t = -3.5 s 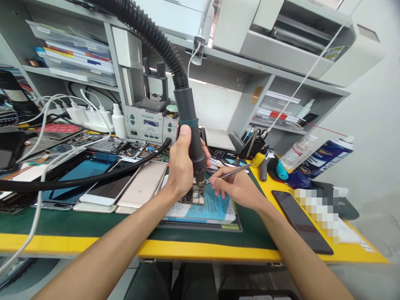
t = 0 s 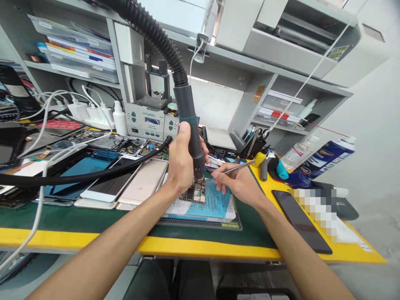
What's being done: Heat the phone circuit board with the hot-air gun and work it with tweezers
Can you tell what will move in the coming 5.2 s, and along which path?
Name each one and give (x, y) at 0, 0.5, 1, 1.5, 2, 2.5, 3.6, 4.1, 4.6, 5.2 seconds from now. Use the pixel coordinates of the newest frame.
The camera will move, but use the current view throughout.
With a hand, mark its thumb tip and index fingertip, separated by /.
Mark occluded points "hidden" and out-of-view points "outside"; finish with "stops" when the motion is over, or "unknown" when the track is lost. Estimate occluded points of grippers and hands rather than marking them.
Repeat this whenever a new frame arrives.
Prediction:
black hot-air gun: (191, 132) (189, 130) (191, 131) (192, 132) (181, 127) (185, 129) (188, 129) stops
left hand: (183, 118)/(204, 145) (181, 117)/(203, 142) (185, 119)/(205, 143) (183, 120)/(207, 143) (171, 115)/(197, 137) (176, 117)/(201, 140) (179, 118)/(204, 142) (177, 117)/(205, 140) (179, 118)/(205, 142) (181, 119)/(205, 143)

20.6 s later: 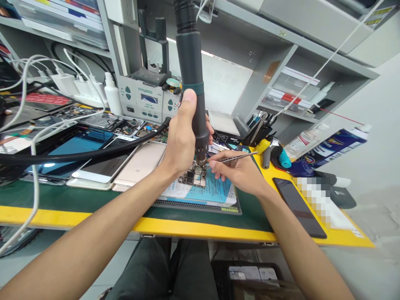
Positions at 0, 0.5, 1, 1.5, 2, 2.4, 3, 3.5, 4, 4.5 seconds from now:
black hot-air gun: (195, 97) (195, 98) (195, 98) (195, 100) (193, 100) (195, 103) (168, 89) (184, 97) (173, 85) (180, 103)
metal tweezers: (232, 159) (232, 159) (232, 159) (230, 159) (225, 159) (226, 159) (228, 160) (225, 160) (227, 157) (225, 154)
left hand: (186, 83)/(209, 125) (186, 85)/(209, 124) (185, 85)/(211, 122) (175, 79)/(210, 123) (189, 85)/(211, 124) (189, 82)/(209, 122) (153, 55)/(185, 104) (184, 60)/(197, 107) (165, 52)/(186, 102) (175, 71)/(192, 113)

